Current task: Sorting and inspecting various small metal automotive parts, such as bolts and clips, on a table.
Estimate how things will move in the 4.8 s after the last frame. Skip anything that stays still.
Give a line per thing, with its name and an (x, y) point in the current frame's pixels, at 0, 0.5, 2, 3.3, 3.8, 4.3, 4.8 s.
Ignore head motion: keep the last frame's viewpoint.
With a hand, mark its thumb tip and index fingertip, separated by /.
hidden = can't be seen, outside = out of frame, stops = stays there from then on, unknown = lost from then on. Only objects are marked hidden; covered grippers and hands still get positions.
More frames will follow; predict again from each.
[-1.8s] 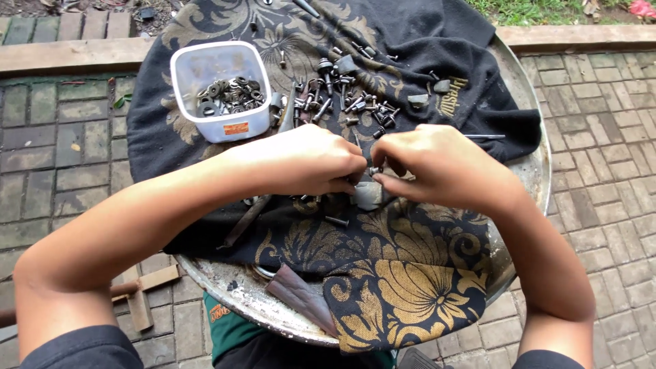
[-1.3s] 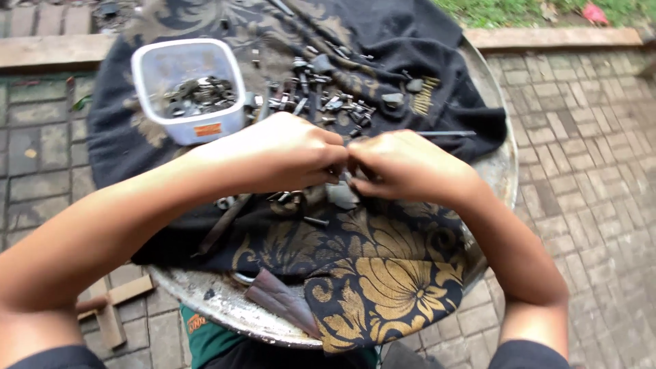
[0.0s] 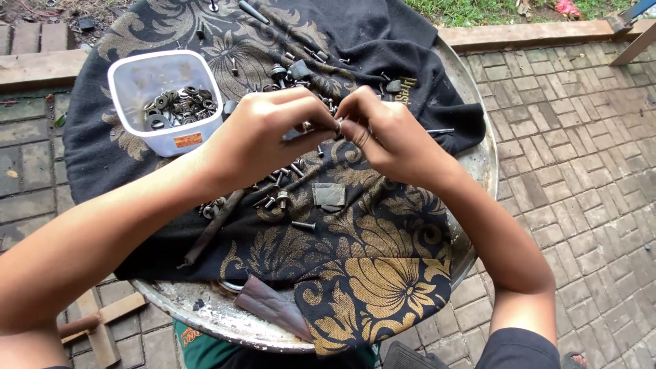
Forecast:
left hand: (328, 131)/(325, 129) (326, 118)/(326, 107) (328, 117)/(319, 110) (333, 126)/(322, 121) (332, 125)/(323, 120) (336, 136)/(324, 127) (342, 150)/(333, 139)
right hand: (341, 123)/(342, 118) (343, 129)/(347, 116) (343, 133)/(350, 118) (357, 132)/(352, 120) (356, 137)/(350, 127) (361, 136)/(354, 126) (355, 139)/(356, 126)

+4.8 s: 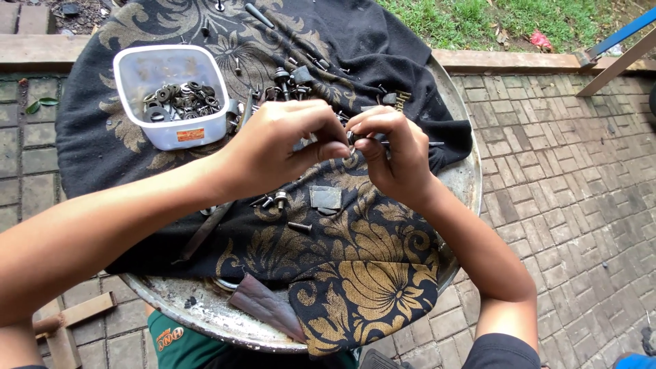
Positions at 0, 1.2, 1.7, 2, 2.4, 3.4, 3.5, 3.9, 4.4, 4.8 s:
short metal bolt with collar: (353, 138) (334, 139) (335, 140) (332, 145) (333, 148) (331, 149) (334, 148) hidden hidden hidden
small metal washer: hidden (332, 90) (335, 99) (332, 103) (329, 110) (329, 110) (331, 111) (337, 135) (339, 132) (298, 76)
small gray sandpaper scrap: hidden hidden hidden hidden hidden hidden hidden (377, 147) (346, 137) (390, 128)
left hand: (348, 152)/(339, 141) (331, 103)/(325, 92) (330, 106)/(328, 93) (329, 104)/(322, 97) (325, 105)/(322, 115) (321, 102)/(307, 121) (322, 102)/(314, 118) (338, 128)/(332, 134) (339, 129)/(328, 132) (299, 53)/(290, 73)
right hand: (361, 142)/(362, 131) (333, 152)/(341, 100) (333, 154)/(347, 102) (330, 159)/(343, 105) (327, 165)/(339, 110) (328, 163)/(339, 108) (331, 161)/(342, 107) (373, 167)/(388, 147) (347, 150)/(353, 143) (403, 133)/(412, 134)

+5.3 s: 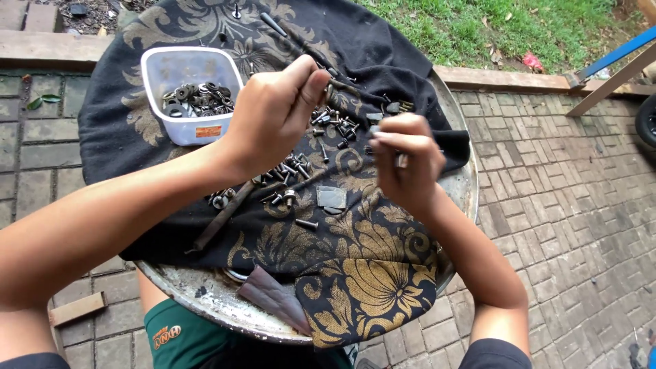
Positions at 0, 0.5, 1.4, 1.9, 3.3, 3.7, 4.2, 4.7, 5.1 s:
small gray sandpaper scrap: (374, 131) (365, 132) (350, 134) (357, 136) (371, 132) (363, 135) (360, 142) stops
left hand: (324, 77)/(311, 99) (363, 142)/(338, 147) (350, 123)/(336, 129) (341, 111)/(332, 119) (342, 111)/(328, 116) (351, 121)/(336, 129) (354, 139)/(341, 135) (352, 133)/(338, 137) (355, 142)/(344, 132)
right hand: (378, 144)/(383, 139) (350, 164)/(362, 167) (351, 142)/(359, 143) (354, 141)/(366, 140) (370, 140)/(386, 139) (362, 140)/(374, 142) (355, 145)/(374, 147) (341, 159)/(352, 150) (363, 149)/(374, 139)

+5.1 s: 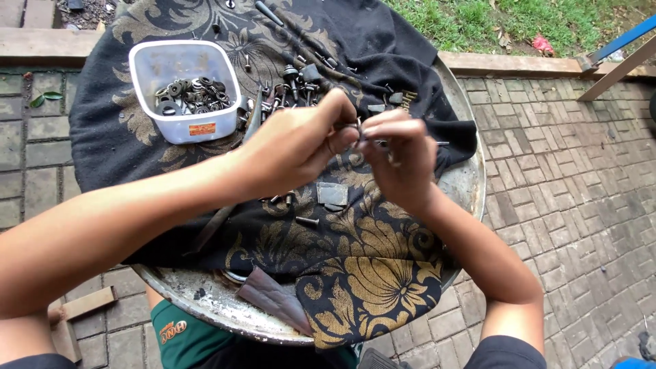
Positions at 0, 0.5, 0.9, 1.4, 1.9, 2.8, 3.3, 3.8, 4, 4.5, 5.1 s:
small metal washer: (359, 128) (356, 125) (352, 116) hidden hidden hidden hidden hidden hidden hidden hidden
small gray sandpaper scrap: (362, 139) (389, 112) (390, 112) (360, 139) (352, 146) (386, 149) (403, 137) (368, 144) (371, 139) (379, 139) (358, 138)
left hand: (354, 137)/(343, 127) (349, 136)/(344, 128) (343, 123)/(336, 117) (352, 140)/(331, 145) (349, 131)/(348, 164) (346, 112)/(328, 157) (344, 102)/(328, 147) (357, 127)/(339, 164) (347, 113)/(336, 152) (347, 113)/(336, 152) (349, 117)/(341, 152)
right hand: (363, 145)/(374, 134) (388, 118)/(409, 115) (396, 115)/(403, 119) (360, 150)/(374, 146) (345, 156)/(355, 151) (375, 166)/(384, 157) (397, 146)/(409, 143) (374, 151)/(376, 159) (368, 149)/(374, 144) (389, 143)/(383, 157) (358, 146)/(362, 134)

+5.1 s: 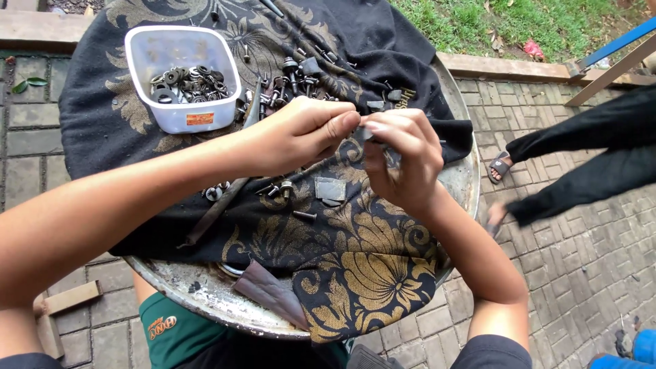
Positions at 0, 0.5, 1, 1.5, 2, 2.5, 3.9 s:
small gray sandpaper scrap: (364, 133) (355, 133) (362, 136) (360, 140) (352, 142) hidden hidden
left hand: (355, 112)/(345, 147) (353, 114)/(336, 149) (353, 137)/(349, 147) (350, 127)/(346, 155) (352, 117)/(343, 152) (350, 114)/(342, 148) (359, 142)/(333, 148)
right hand: (364, 141)/(369, 129) (355, 138)/(358, 132) (352, 145)/(367, 132) (348, 143)/(364, 131) (346, 147)/(359, 138) (349, 148)/(366, 133) (349, 157)/(367, 149)

